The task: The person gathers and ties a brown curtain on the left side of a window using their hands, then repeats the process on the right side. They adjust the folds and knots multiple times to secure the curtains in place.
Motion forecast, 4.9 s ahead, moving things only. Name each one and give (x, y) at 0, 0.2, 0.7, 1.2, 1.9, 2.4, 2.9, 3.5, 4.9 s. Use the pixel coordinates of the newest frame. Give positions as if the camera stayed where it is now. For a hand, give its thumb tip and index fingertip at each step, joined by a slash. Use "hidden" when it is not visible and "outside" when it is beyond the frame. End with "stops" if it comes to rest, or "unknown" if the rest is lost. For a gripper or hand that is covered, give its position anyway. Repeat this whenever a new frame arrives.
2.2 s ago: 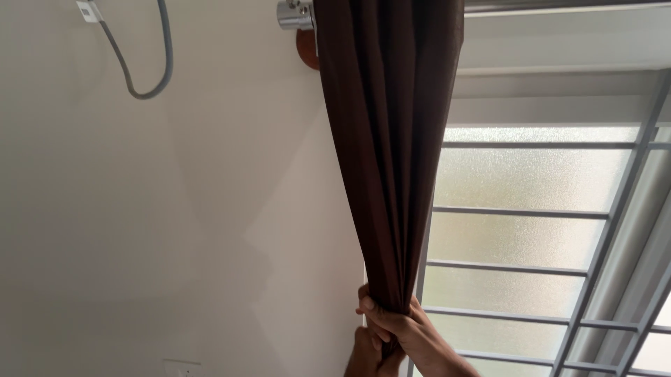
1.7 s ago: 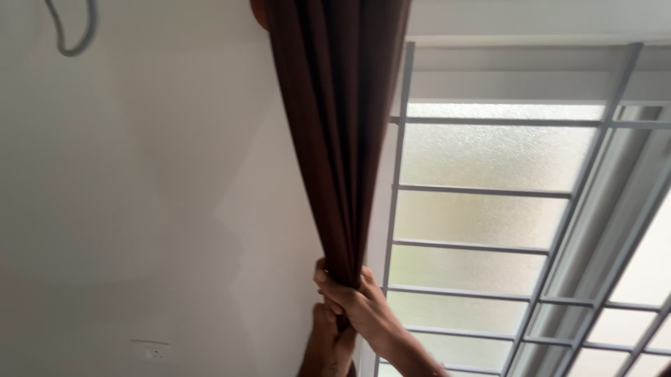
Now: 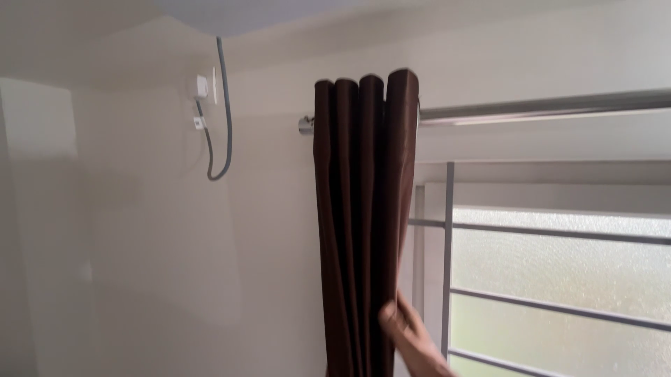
brown eyelet curtain: (362, 262) (353, 258) (340, 235) (359, 242) (380, 256) (384, 271) (400, 289) (415, 319) outside
right hand: (390, 305)/(391, 292) (427, 220)/(396, 222) (341, 192)/(356, 188) (324, 314)/(340, 289) (345, 352)/(356, 356) outside outside outside outside

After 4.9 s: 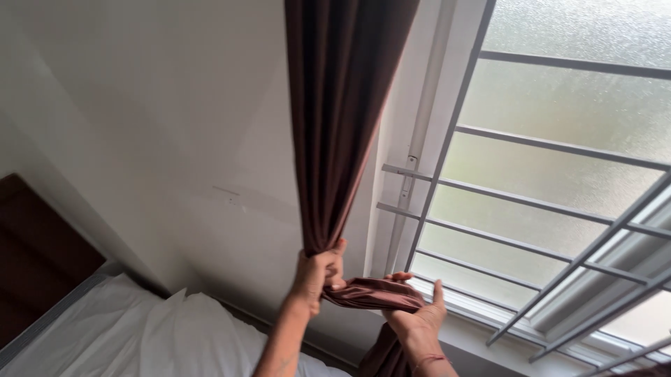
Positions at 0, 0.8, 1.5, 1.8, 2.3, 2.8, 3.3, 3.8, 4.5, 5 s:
brown eyelet curtain: (331, 168) (258, 215) (342, 192) (371, 186) (364, 186) (328, 182) (327, 173) (316, 173) (330, 168) (337, 178)
left hand: (344, 242)/(331, 266) (298, 269)/(291, 278) (369, 307)/(357, 305) (375, 301)/(369, 295) (270, 263)/(264, 235) (183, 284)/(189, 247) (307, 327)/(309, 298) (335, 291)/(328, 283) (323, 272)/(318, 265) (328, 266)/(324, 253)
right hand: (440, 279)/(410, 279) (464, 277)/(469, 282) (352, 240)/(352, 254) (353, 236)/(349, 246) (347, 192)/(314, 209) (307, 221)/(311, 224) (325, 197)/(322, 209) (320, 214)/(306, 231) (352, 274)/(350, 279) (347, 291)/(341, 284)

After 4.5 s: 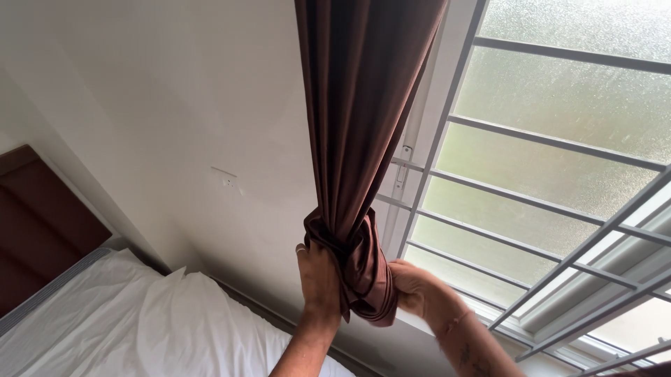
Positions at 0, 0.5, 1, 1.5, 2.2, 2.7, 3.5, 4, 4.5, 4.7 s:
brown eyelet curtain: (354, 157) (360, 168) (361, 163) (385, 163) (380, 163) (381, 166) (387, 169) (384, 169) (400, 177) (397, 182)
left hand: (339, 259)/(334, 252) (344, 254)/(341, 241) (333, 271)/(329, 231) (299, 252)/(345, 269) (329, 277)/(330, 276) (316, 268)/(323, 268) (331, 264)/(338, 260) (349, 270)/(335, 265) (359, 296)/(347, 281) (363, 291)/(349, 275)
right hand: (367, 264)/(364, 269) (361, 280)/(355, 273) (357, 266)/(346, 268) (364, 262)/(354, 264) (366, 289)/(365, 267) (364, 292)/(362, 283) (356, 302)/(353, 286) (361, 299)/(366, 282) (375, 322)/(369, 306) (362, 323)/(366, 300)

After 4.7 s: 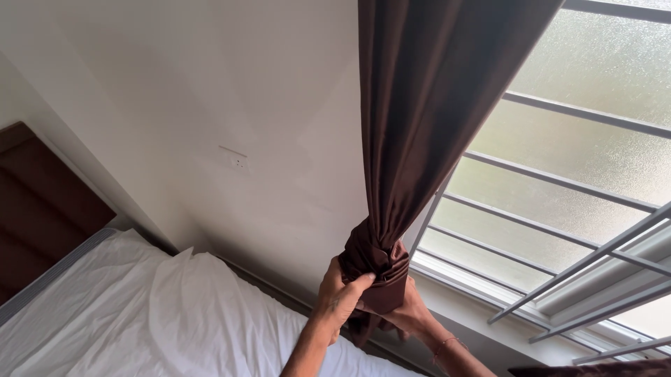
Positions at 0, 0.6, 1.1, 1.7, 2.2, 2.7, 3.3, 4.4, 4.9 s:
brown eyelet curtain: (409, 162) (442, 179) (453, 187) (445, 144) (491, 26) outside outside hidden hidden
left hand: (372, 274)/(357, 257) (387, 286)/(378, 271) (402, 297)/(384, 259) (392, 275)/(360, 207) outside outside unknown
right hand: (370, 304)/(373, 281) (388, 305)/(387, 302) (396, 295)/(402, 288) (424, 300)/(433, 274) (527, 11)/(507, 18) outside outside unknown

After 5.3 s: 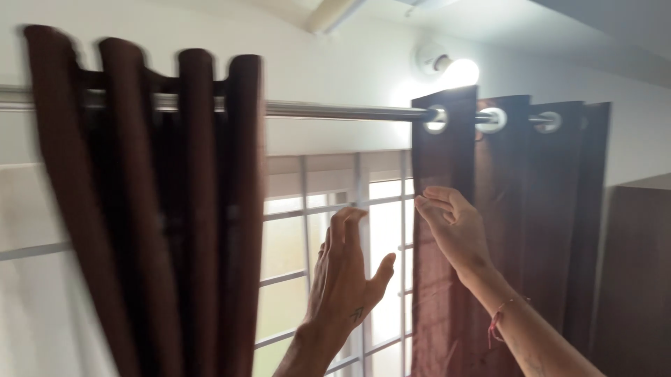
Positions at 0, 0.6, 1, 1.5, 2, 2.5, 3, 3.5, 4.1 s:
brown eyelet curtain: (508, 241) (496, 202) (507, 202) (520, 196) (537, 187) (546, 184) (531, 191) (535, 203) (492, 213)
left hand: (391, 259)/(362, 215) (489, 208)/(419, 181) (517, 205)/(448, 181) (537, 202)/(468, 175) (559, 203)/(484, 175) (571, 199)/(496, 171) (567, 197)/(495, 171) (560, 219)/(482, 190) (511, 230)/(443, 191)
right hand: (419, 198)/(427, 190) (532, 182)/(536, 180) (566, 183)/(572, 186) (564, 182)/(563, 187) (583, 167)/(599, 170) (609, 147)/(578, 167) (548, 167)/(530, 172) (532, 165)/(497, 177) (476, 180)/(442, 192)

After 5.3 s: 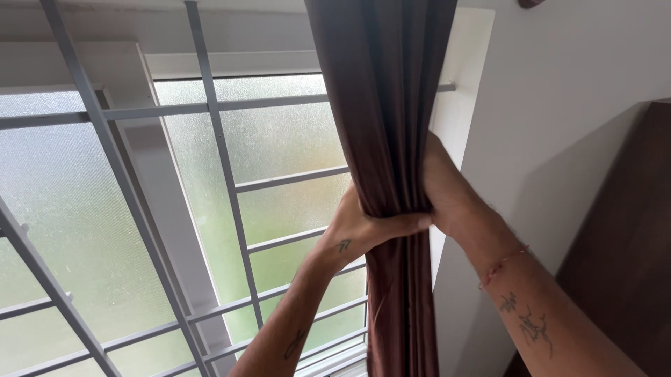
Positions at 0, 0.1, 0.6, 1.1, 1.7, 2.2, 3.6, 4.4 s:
brown eyelet curtain: (393, 188) (396, 184) (386, 156) (375, 163) (363, 177) (365, 188) (375, 227) (397, 243)
left hand: (423, 227)/(404, 185) (409, 225)/(375, 163) (439, 252)/(414, 187) (404, 229)/(398, 227) (380, 266)/(378, 267) (383, 274)/(379, 270) (383, 334)/(378, 335) outside
right hand: (397, 124)/(384, 130) (433, 113)/(400, 116) (362, 167)/(367, 149) (337, 193)/(345, 179) (325, 230)/(336, 223) (326, 238)/(333, 236) (338, 297)/(342, 296) (358, 363)/(364, 359)

